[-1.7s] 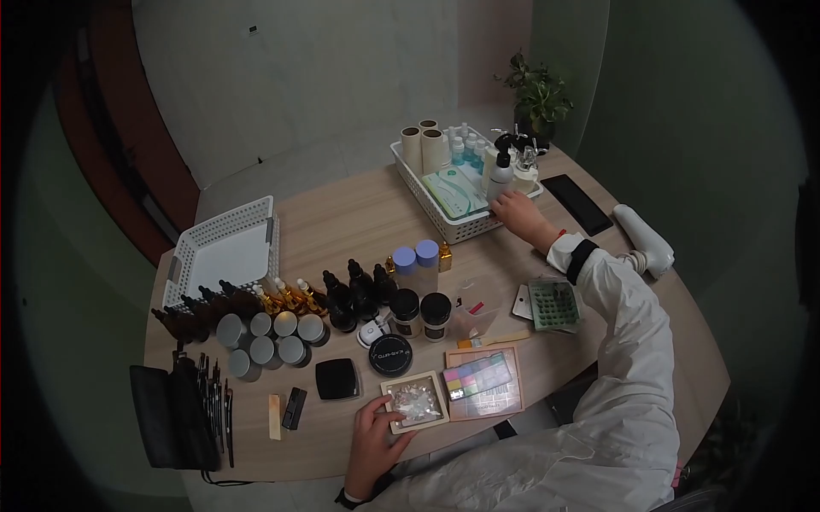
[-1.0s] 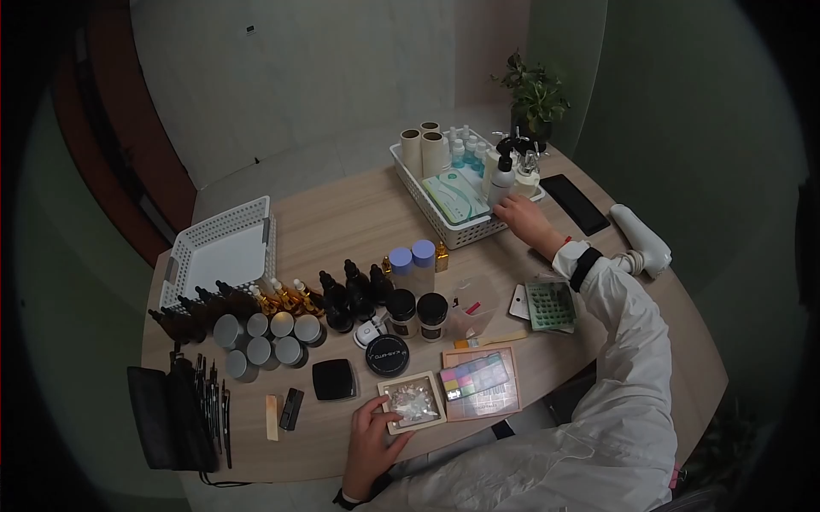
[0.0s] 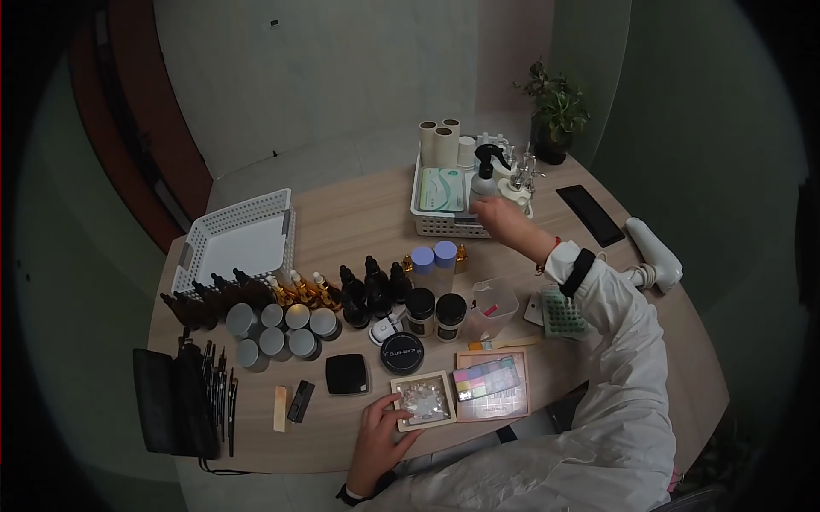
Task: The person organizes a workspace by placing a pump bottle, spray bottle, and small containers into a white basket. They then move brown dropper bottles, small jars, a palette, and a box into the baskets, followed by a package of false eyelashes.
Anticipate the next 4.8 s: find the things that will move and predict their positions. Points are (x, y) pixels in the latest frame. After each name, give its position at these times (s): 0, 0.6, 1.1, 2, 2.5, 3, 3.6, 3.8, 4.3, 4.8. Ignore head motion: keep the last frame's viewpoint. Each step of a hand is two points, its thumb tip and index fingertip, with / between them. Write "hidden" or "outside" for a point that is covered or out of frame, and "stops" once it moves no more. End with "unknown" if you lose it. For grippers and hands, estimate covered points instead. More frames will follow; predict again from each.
white basket with toiletries and rolls: (470, 193) (468, 194) (445, 196) (436, 193) (436, 195) (425, 195) stops
small clear bottle with white cap: hidden hidden hidden hidden hidden (484, 172) (478, 177) (476, 178) (470, 183) (468, 182)
right hand: (481, 222)/(478, 214) (525, 218)/(524, 216) (485, 226)/(484, 222) (504, 199)/(495, 184) (489, 192)/(492, 185) (461, 205)/(466, 199) (458, 211)/(460, 203) (469, 208)/(469, 201) (479, 182)/(478, 174) (465, 187)/(476, 175)

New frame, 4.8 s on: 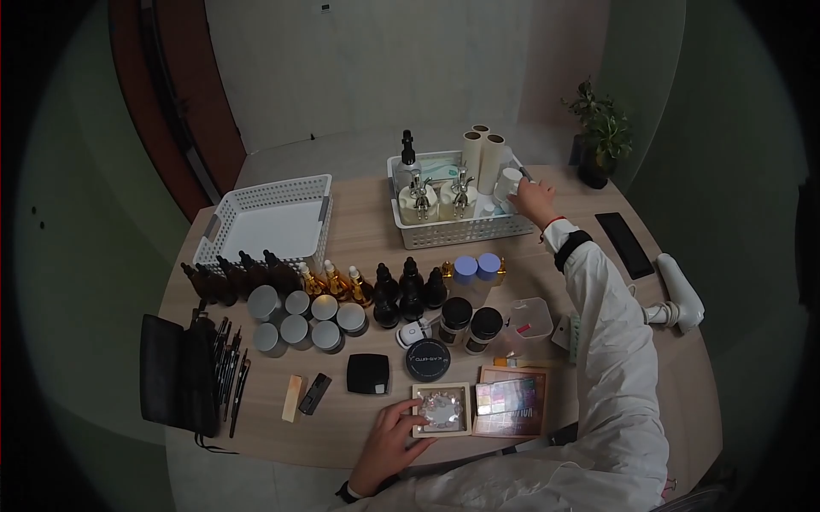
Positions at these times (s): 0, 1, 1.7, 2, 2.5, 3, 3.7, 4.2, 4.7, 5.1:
white basket with toiletries and rolls: (464, 202) (464, 202) (453, 202) (456, 206) (491, 210) (507, 210) (517, 212) stops
small clear bottle with white cap: (515, 196) (514, 193) (578, 209) stops
left hand: (434, 440)/(426, 423) (434, 441)/(425, 423) (433, 441)/(425, 423) (434, 441)/(426, 424) (434, 439)/(427, 423) (435, 439)/(426, 423) (433, 440)/(425, 431) (407, 443)/(401, 434) (328, 222)/(321, 212) (326, 233)/(324, 214)
right hand: (509, 200)/(522, 189) (516, 186)/(523, 178) (533, 212)/(532, 216) (535, 208)/(535, 214) (571, 210)/(574, 217) (587, 221)/(589, 223) (651, 297)/(651, 272) (656, 315)/(653, 306) (655, 271)/(655, 261) (658, 258)/(658, 249)

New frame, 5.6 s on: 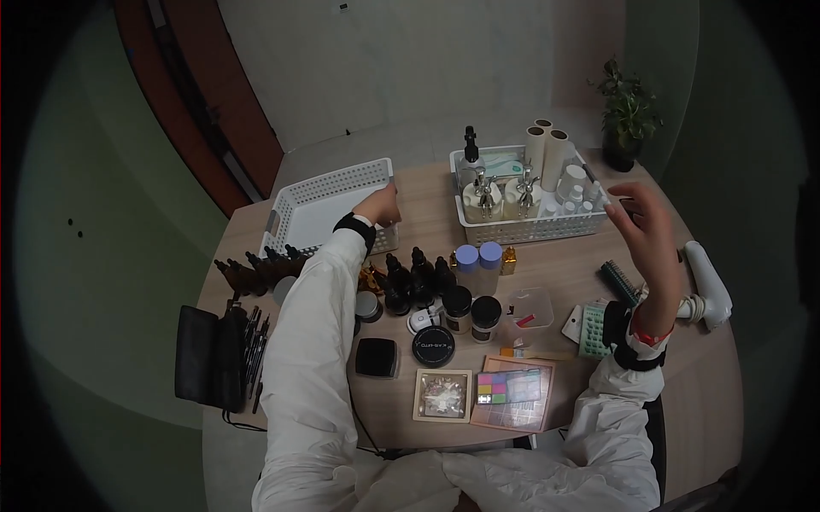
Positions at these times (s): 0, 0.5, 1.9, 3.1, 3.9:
white basket with toiletries and rolls: (527, 197) (529, 197) (542, 198) (562, 203) (561, 199)
white perforated basket with gray handles: (332, 210) (379, 207) (378, 212) (393, 209) (407, 215)
left hand: (398, 221)/(393, 196) (452, 233)/(447, 202) (346, 234)/(354, 221) (384, 244)/(389, 237) (398, 242)/(404, 233)
right hand: (611, 207)/(617, 191) (599, 199)/(604, 182) (576, 225)/(589, 223) (629, 232)/(632, 225) (591, 169)/(599, 161)

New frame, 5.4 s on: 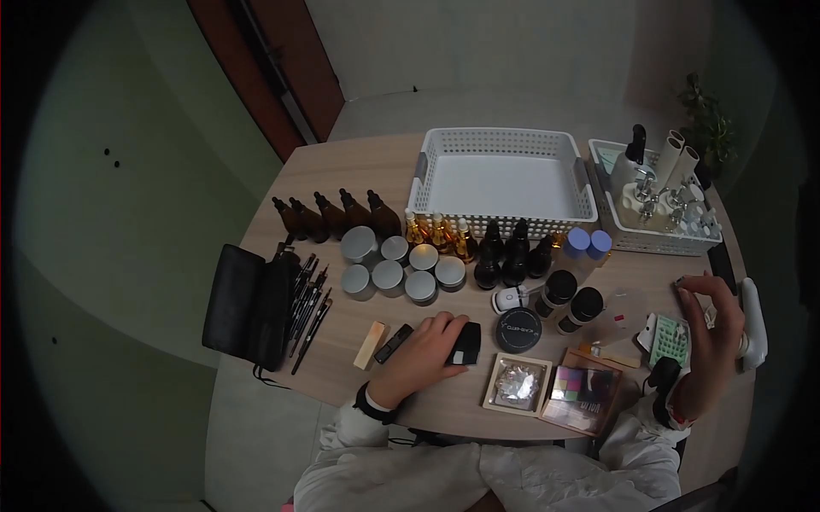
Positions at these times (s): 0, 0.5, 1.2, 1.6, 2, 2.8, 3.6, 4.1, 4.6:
brown dropper bottle: (291, 220) (291, 220) (291, 220) (292, 222) (285, 215) (503, 129) (564, 156) (564, 161) (558, 154)
left hand: (463, 368)/(467, 319) (456, 382)/(455, 321) (275, 208)/(270, 186) (285, 211)/(281, 203) (277, 204)/(271, 199) (488, 108)/(480, 93) (562, 138)/(560, 131) (561, 143)/(566, 126) (554, 99)/(552, 85)
right hand: (688, 294)/(689, 289) (687, 280)/(688, 276) (687, 268)/(688, 266) (674, 258)/(675, 256) (675, 256)/(678, 252) (703, 266)/(706, 259) (716, 266)/(720, 259) (716, 265)/(720, 259) (707, 264)/(711, 257)

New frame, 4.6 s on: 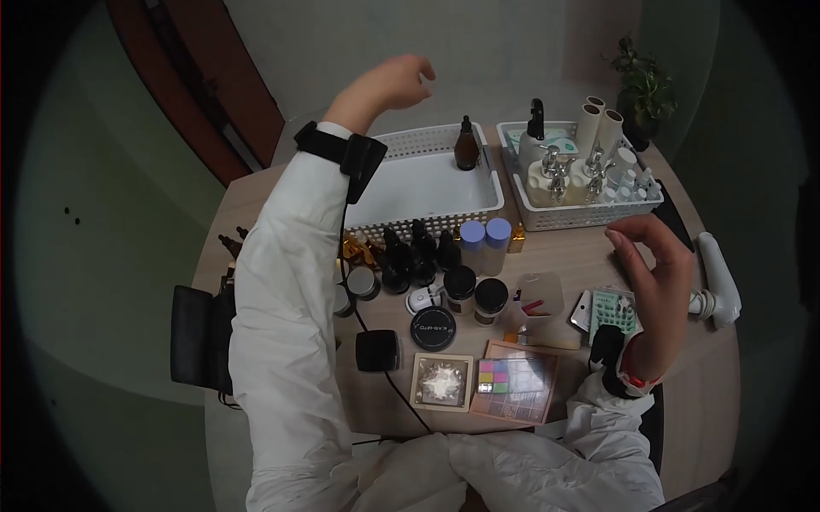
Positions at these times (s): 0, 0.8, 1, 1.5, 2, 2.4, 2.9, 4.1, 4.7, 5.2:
brown dropper bottle: (300, 239) (300, 239) (300, 239) (300, 242) (259, 213) (364, 136) (345, 162) stops
brown dropper bottle: (276, 239) (276, 239) (276, 239) (276, 239) (276, 239) (276, 239) (276, 239) (270, 240) (333, 136) (363, 157)
left hand: (423, 95)/(424, 80) (208, 245)/(191, 231) (221, 252)/(208, 239) (232, 263)/(225, 250) (249, 272)/(241, 255) (322, 267)/(305, 235) (341, 258)/(319, 235) (364, 265)/(337, 246) (334, 249)/(309, 227) (337, 252)/(313, 230)
right hand: (613, 236)/(618, 227) (366, 173)/(356, 156) (293, 195)/(283, 171) (294, 240)/(297, 231) (262, 188)/(264, 183) (360, 116)/(359, 113) (348, 146)/(345, 141) (270, 233)/(264, 224) (338, 116)/(339, 111) (369, 141)/(366, 135)

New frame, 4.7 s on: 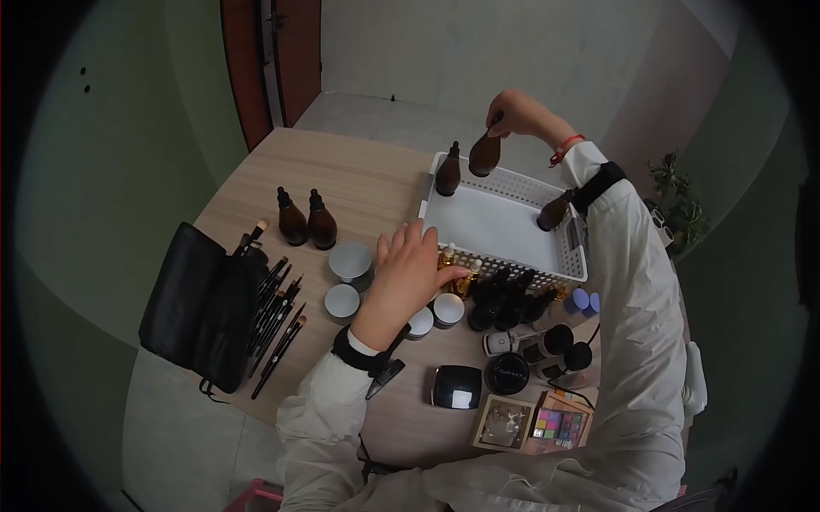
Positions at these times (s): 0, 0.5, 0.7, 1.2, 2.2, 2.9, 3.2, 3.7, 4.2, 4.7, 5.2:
brown dropper bottle: (486, 151) (474, 179) stops
brown dropper bottle: (322, 223) (322, 223) (322, 223) (322, 223) (413, 135) (498, 183) stops
brown dropper bottle: (291, 220) (291, 220) (291, 220) (291, 220) (291, 220) (291, 220) (291, 220) (291, 220) (293, 225) (384, 134) (534, 185)
left hand: (462, 272)/(431, 233) (459, 274)/(425, 236) (459, 277)/(427, 237) (452, 283)/(421, 246) (450, 296)/(425, 255) (450, 297)/(426, 252) (449, 296)/(425, 251) (458, 315)/(438, 271) (433, 334)/(424, 314) (445, 323)/(429, 284) (458, 277)/(430, 218)
right hand: (491, 132)/(490, 127) (479, 165)/(477, 157) (480, 165)/(475, 155) (382, 140)/(376, 118) (425, 114)/(431, 105) (503, 170)/(504, 160) (502, 175)/(505, 165) (334, 167)/(323, 135) (288, 217)/(282, 202) (394, 113)/(401, 99) (539, 172)/(542, 162)

